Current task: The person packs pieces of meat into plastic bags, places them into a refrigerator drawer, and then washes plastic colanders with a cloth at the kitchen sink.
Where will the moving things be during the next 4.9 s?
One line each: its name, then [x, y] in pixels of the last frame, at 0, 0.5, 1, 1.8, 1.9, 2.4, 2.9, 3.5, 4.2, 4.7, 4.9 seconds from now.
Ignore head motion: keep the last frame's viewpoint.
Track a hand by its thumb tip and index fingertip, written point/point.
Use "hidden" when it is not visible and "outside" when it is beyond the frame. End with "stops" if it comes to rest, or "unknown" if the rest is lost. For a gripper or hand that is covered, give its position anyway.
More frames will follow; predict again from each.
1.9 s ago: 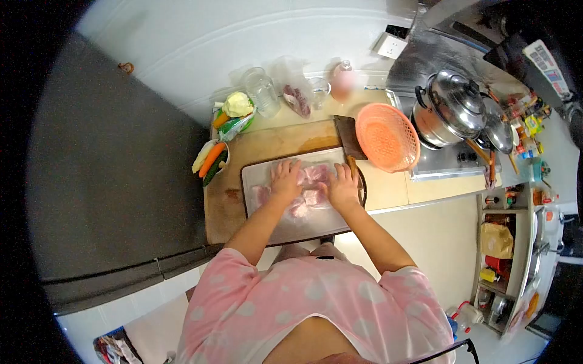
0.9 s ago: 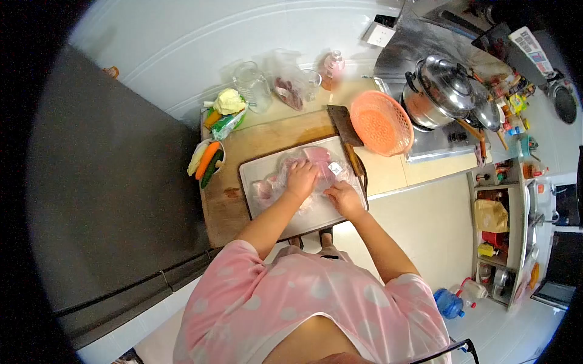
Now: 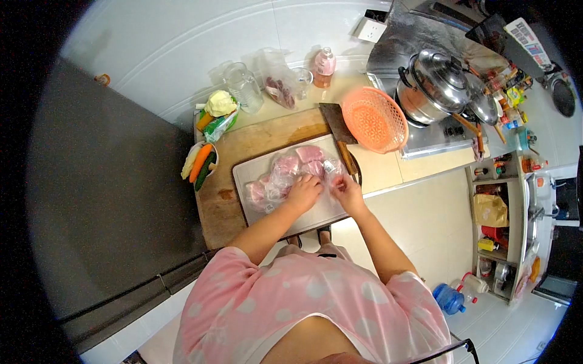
larger clear plastic bag of pink meat: [310, 165] [303, 161] [303, 159] stops
left hand: [319, 195]/[321, 188] [309, 184]/[314, 174] [312, 188]/[312, 165] [285, 195]/[281, 173] [288, 195]/[285, 173] [304, 166]/[302, 159] [307, 181]/[304, 161] [306, 179]/[311, 168] [307, 164]/[306, 150] [315, 176]/[312, 165] [316, 176]/[314, 164]
right hand: [334, 190]/[336, 184] [327, 172]/[323, 165] [326, 170]/[323, 161] [312, 186]/[304, 172] [312, 186]/[303, 173] [314, 188]/[314, 170] [314, 163]/[313, 158] [327, 184]/[321, 172] [312, 166]/[312, 160] [323, 166]/[322, 156] [335, 173]/[332, 161]

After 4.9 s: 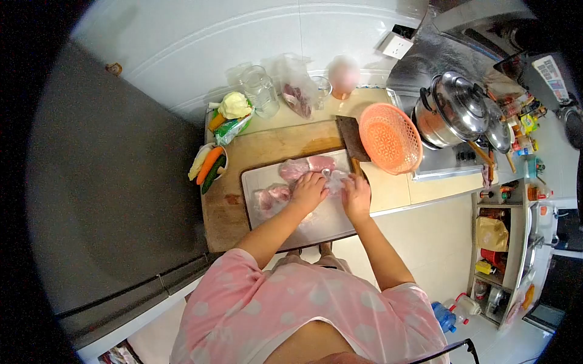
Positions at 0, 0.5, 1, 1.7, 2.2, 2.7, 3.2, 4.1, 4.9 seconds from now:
larger clear plastic bag of pink meat: [315, 171] [313, 169] [310, 169] [307, 171] [305, 172] [313, 168] [317, 172] [319, 181] [285, 213]
left hand: [327, 192]/[325, 180] [326, 193]/[327, 178] [324, 194]/[323, 181] [308, 191]/[309, 184] [294, 173]/[285, 154] [303, 177]/[303, 167] [315, 199]/[316, 180] [312, 168]/[316, 171] [277, 208]/[283, 193]
right hand: [346, 191]/[345, 179] [336, 194]/[332, 175] [327, 184]/[326, 168] [319, 182]/[317, 174] [313, 180]/[310, 167] [312, 181]/[312, 169] [317, 180]/[318, 163] [326, 179]/[331, 164] [291, 207]/[287, 187]

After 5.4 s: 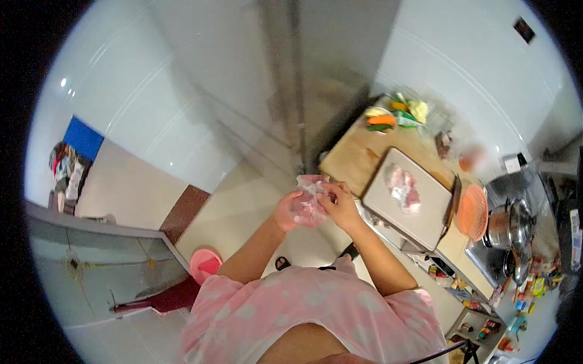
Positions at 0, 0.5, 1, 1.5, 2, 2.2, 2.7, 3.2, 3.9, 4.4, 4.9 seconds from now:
larger clear plastic bag of pink meat: [311, 201] [190, 189] [173, 146] [196, 141] [197, 147] [191, 145] [183, 144] [194, 148] [211, 163] [207, 160] [205, 160]
gray freezer door: [312, 167] [312, 167] [312, 167] [273, 156] [275, 166] [262, 185] [269, 208] [275, 235] stops
clear plastic freezer drawer: hidden hidden hidden hidden [225, 132] [225, 132] [225, 132] [225, 132] [235, 157] [240, 158] [246, 163]
left hand: [304, 191]/[322, 180] [185, 183]/[200, 168] [172, 150]/[182, 145] [195, 144]/[204, 143] [198, 147]/[207, 149] [192, 141]/[206, 145] [188, 140]/[202, 144] [196, 144]/[211, 146] [207, 155]/[219, 155] [205, 153]/[220, 154] [203, 149]/[217, 154]
right hand: [321, 197]/[325, 186] [218, 176]/[221, 171] [219, 142]/[220, 134] [248, 140]/[254, 131] [235, 157]/[238, 155] [236, 179]/[244, 176] [230, 212]/[240, 217] [256, 168]/[257, 160] [255, 152]/[255, 146] [245, 170]/[244, 167] [223, 181]/[225, 179]

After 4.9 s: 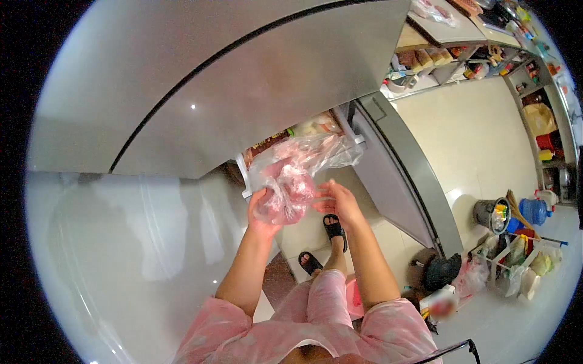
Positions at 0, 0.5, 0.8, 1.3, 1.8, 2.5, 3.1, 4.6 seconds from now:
larger clear plastic bag of pink meat: [284, 193] [320, 132] [323, 128] [321, 128] [319, 131] [317, 130] [325, 128] [325, 128]
left hand: [262, 188]/[280, 173] [312, 127]/[310, 117] [316, 144]/[308, 129] [308, 143]/[300, 129] [301, 146]/[299, 127] [307, 137]/[300, 123] [327, 212]/[327, 188] [479, 99]/[468, 75]
right hand: [330, 183]/[320, 185] [325, 118]/[334, 102] [333, 132]/[334, 113] [326, 125]/[331, 111] [328, 140]/[325, 133] [321, 125]/[317, 111] [388, 234]/[395, 206] [515, 109]/[516, 93]

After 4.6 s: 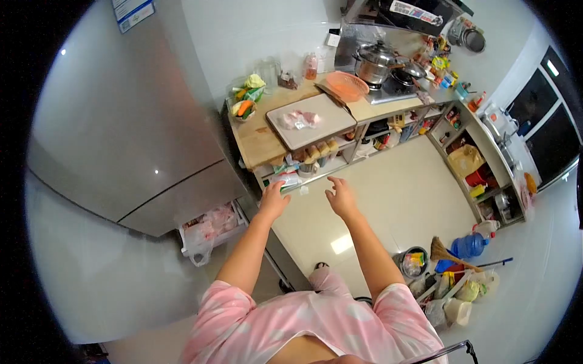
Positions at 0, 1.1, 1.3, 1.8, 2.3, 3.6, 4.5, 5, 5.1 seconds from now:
smaller clear plastic bag of fatty meat: [300, 120] [298, 121] [297, 128] [269, 170] [210, 247] [193, 231] stops
left hand: [289, 196]/[282, 181] [294, 130]/[287, 119] [296, 135]/[289, 126] [272, 174]/[265, 159] [216, 248]/[209, 234] [192, 236]/[188, 227] [193, 233]/[190, 223] [191, 250]/[182, 243] [192, 249]/[185, 242]
right hand: [328, 192]/[331, 178] [304, 126]/[299, 114] [305, 131]/[300, 120] [281, 174]/[275, 158] [224, 246]/[215, 233] [203, 236]/[201, 228] [197, 230]/[196, 224] [223, 233]/[226, 221] [222, 231]/[224, 218]

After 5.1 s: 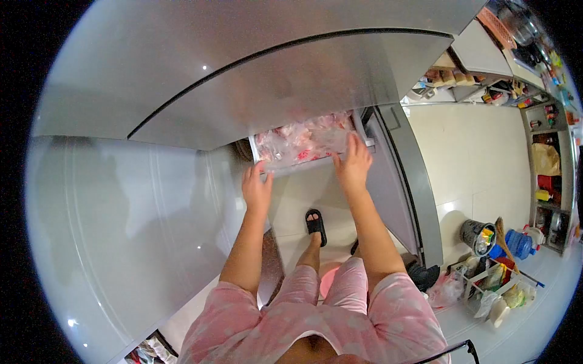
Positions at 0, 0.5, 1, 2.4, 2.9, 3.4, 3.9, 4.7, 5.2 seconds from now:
gray freezer door: [408, 182] [408, 182] [408, 182] [408, 182] [401, 180] [386, 193] [349, 186] [320, 165] [293, 134]
clear plastic freezer drawer: [310, 144] [310, 144] [310, 146] [303, 135] [306, 131] [306, 131] [306, 131] [306, 131] hidden
left hand: [273, 176]/[262, 163] [300, 156]/[299, 152] [309, 173]/[306, 161] [284, 153]/[272, 138] [310, 164]/[304, 147] [287, 160]/[285, 150] [267, 142]/[262, 131] [273, 187]/[273, 170] [276, 177]/[271, 157]
right hand: [339, 155]/[352, 135] [318, 156]/[318, 152] [317, 164]/[326, 146] [344, 128]/[334, 122] [423, 207]/[437, 195] [400, 220]/[414, 216] [346, 213]/[362, 214] [303, 181]/[317, 183] [323, 217]/[326, 213]

